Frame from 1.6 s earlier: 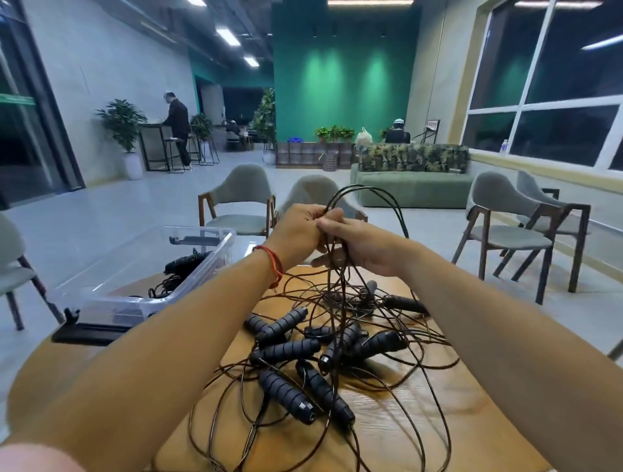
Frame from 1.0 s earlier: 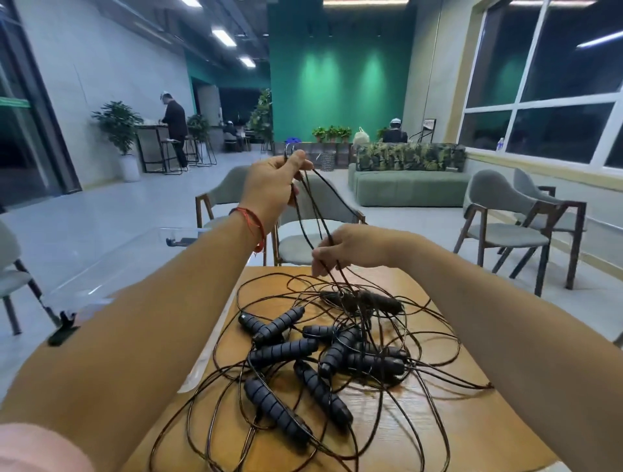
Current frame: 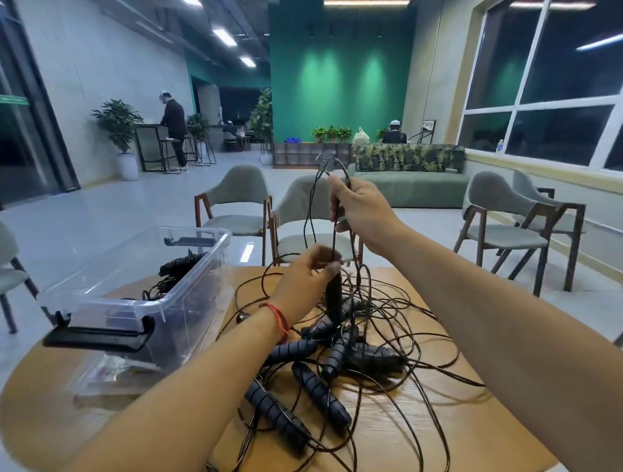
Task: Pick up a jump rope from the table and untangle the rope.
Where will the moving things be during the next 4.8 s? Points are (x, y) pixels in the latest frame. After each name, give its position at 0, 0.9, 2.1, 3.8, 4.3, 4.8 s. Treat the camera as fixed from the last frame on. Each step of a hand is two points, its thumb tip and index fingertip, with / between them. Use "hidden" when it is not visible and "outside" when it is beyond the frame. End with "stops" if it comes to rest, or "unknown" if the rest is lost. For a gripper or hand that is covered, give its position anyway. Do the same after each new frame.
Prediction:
black jump rope with foam handles: (334, 287) (285, 247) (304, 268) (302, 261) (348, 281) (355, 290)
left hand: (339, 263)/(341, 257) (312, 171)/(318, 192) (328, 226)/(333, 223) (272, 187)/(288, 189) (281, 138)/(295, 141) (283, 203)/(285, 203)
right hand: (332, 177)/(331, 200) (335, 248)/(317, 237) (321, 231)/(329, 245) (298, 241)/(290, 240) (327, 273)/(330, 282) (338, 276)/(339, 280)

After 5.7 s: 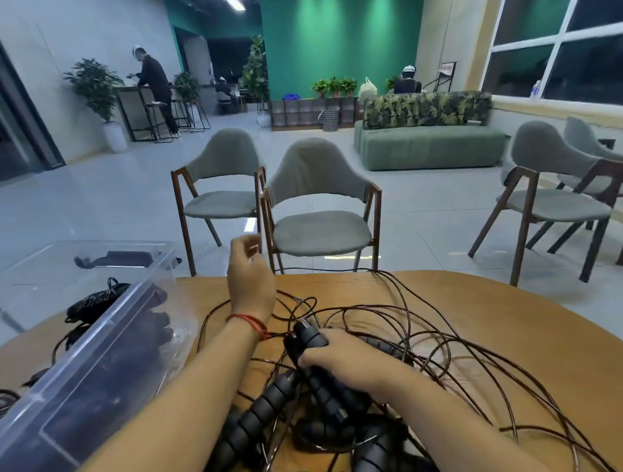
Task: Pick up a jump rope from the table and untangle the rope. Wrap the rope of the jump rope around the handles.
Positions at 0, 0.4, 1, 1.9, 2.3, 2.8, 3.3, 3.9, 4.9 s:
black jump rope with foam handles: (324, 372) (332, 385) (335, 379) (334, 308) (340, 292) (344, 292) (341, 288) (327, 296) (307, 295)
left hand: (257, 254)/(261, 236) (389, 288)/(422, 273) (373, 247)/(363, 265) (287, 272)/(303, 297) (320, 306)/(326, 320) (324, 328)/(325, 305) (349, 342)/(333, 274) (333, 336)/(320, 278) (303, 320)/(303, 291)
right hand: (297, 359)/(301, 354) (308, 355)/(298, 353) (305, 361)/(309, 355) (316, 288)/(317, 283) (337, 273)/(332, 270) (342, 269)/(336, 268) (341, 268)/(339, 263) (342, 269)/(331, 267) (334, 271)/(325, 274)

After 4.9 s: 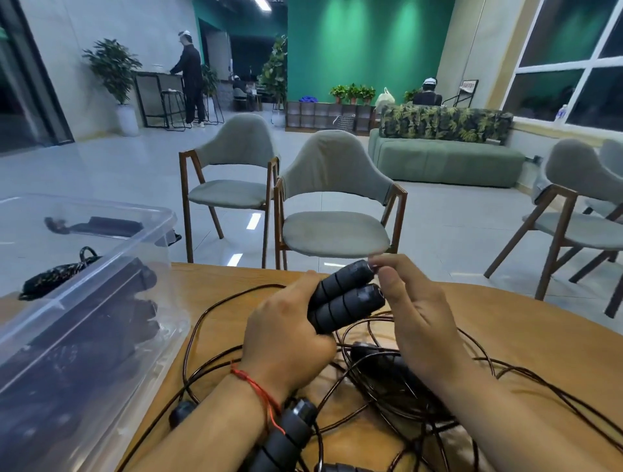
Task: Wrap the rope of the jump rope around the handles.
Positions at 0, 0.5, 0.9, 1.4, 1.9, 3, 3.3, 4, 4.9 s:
black jump rope with foam handles: (339, 298) (276, 273) (265, 274) (243, 269) (315, 291) (363, 331) (342, 301) (299, 287) (299, 279)
left hand: (329, 330)/(332, 292) (307, 288)/(311, 257) (297, 278)/(293, 258) (257, 247)/(260, 259) (346, 292)/(320, 285) (342, 315)/(367, 313) (320, 295)/(340, 302) (285, 278)/(312, 293) (293, 272)/(297, 268)
right hand: (383, 269)/(366, 273) (342, 308)/(347, 337) (336, 315)/(349, 340) (382, 284)/(403, 301) (360, 280)/(374, 286) unknown

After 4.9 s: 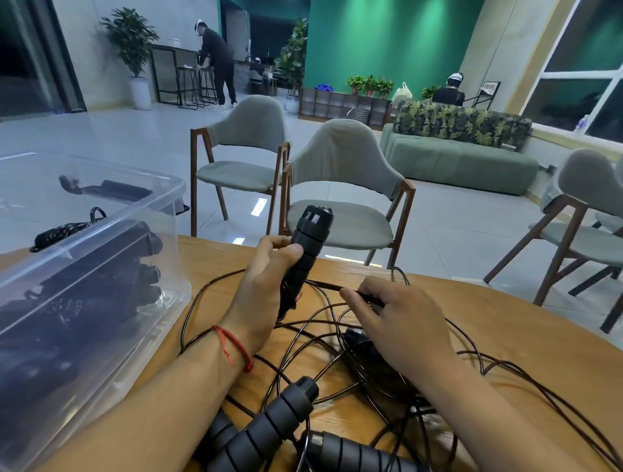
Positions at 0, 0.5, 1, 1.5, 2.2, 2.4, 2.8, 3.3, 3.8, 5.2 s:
black jump rope with foam handles: (302, 259) (294, 252) (345, 301) (378, 336) (390, 345) (378, 317) (338, 257) (309, 252) (313, 249) (322, 271)
left hand: (297, 250)/(301, 248) (310, 248)/(295, 246) (333, 270)/(339, 303) (377, 359)/(371, 291) (379, 362)/(395, 293) (376, 338)/(380, 296) (334, 265)/(331, 269) (286, 243)/(323, 256) (304, 239)/(324, 252) (328, 289)/(317, 264)
right hand: (345, 291)/(353, 305) (322, 306)/(331, 313) (346, 276)/(354, 278) (361, 292)/(371, 299) (373, 301)/(375, 302) (362, 300)/(365, 294) (346, 293)/(336, 274) (344, 294)/(339, 300) (349, 289)/(343, 303) (347, 287)/(345, 316)

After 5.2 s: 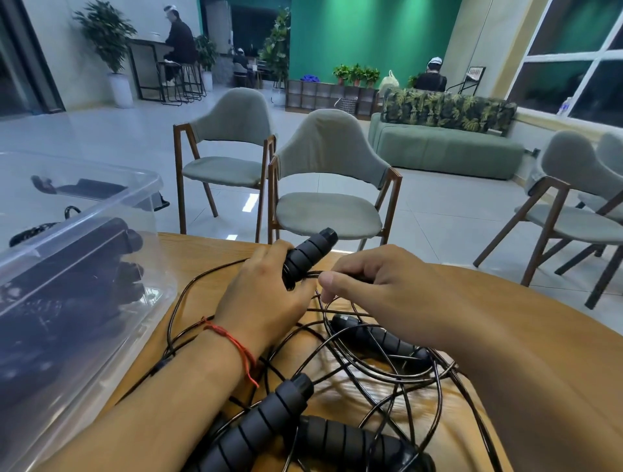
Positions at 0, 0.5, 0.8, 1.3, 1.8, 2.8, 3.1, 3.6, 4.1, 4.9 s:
black jump rope with foam handles: (304, 259) (359, 322) (360, 318) (301, 240) (297, 249) (347, 290) (361, 313) (353, 284) (292, 240) (290, 239)
left hand: (312, 277)/(301, 253) (348, 309)/(360, 292) (344, 304)/(348, 262) (264, 227)/(300, 251) (268, 227)/(295, 256) (351, 301)/(354, 278) (361, 334)/(352, 273) (351, 309)/(346, 267) (282, 228)/(301, 237) (292, 236)/(288, 236)
right hand: (326, 273)/(326, 302) (353, 259)/(365, 265) (348, 273)/(351, 280) (331, 274)/(315, 284) (327, 286)/(318, 305) (347, 238)/(359, 260) (349, 254)/(370, 268) (357, 283)/(366, 286) (339, 256)/(329, 284) (332, 251)/(328, 288)

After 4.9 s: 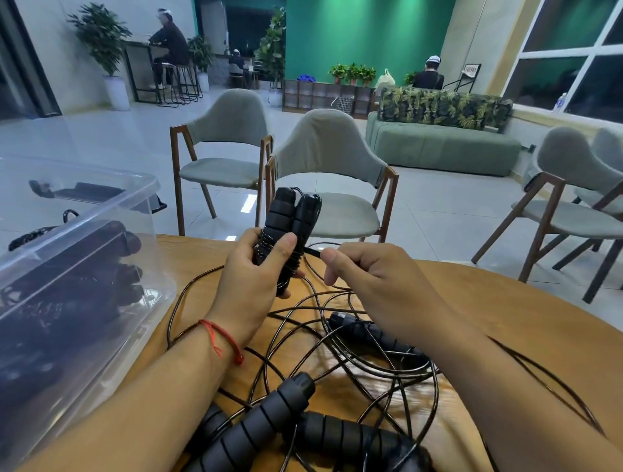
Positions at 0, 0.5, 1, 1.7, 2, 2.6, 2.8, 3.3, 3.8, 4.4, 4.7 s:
black jump rope with foam handles: (286, 238) (295, 240) (315, 256) (349, 308) (350, 305) (303, 242) (290, 239) (297, 240) (311, 259) (349, 304) (341, 288)
left hand: (288, 236)/(285, 235) (300, 248)/(292, 236) (320, 284)/(312, 256) (355, 327)/(343, 304) (353, 321)/(349, 286) (300, 248)/(297, 229) (284, 233)/(289, 236) (306, 250)/(291, 224) (326, 272)/(309, 252) (359, 323)/(351, 283) (346, 305)/(338, 261)
right hand: (328, 250)/(324, 286) (340, 235)/(330, 269) (311, 272)/(326, 294) (372, 229)/(376, 221) (360, 247)/(365, 248) (339, 251)/(334, 281) (330, 264)/(320, 272) (328, 257)/(327, 282) (327, 275)/(336, 286) (358, 244)/(363, 261) (350, 260)/(349, 280)

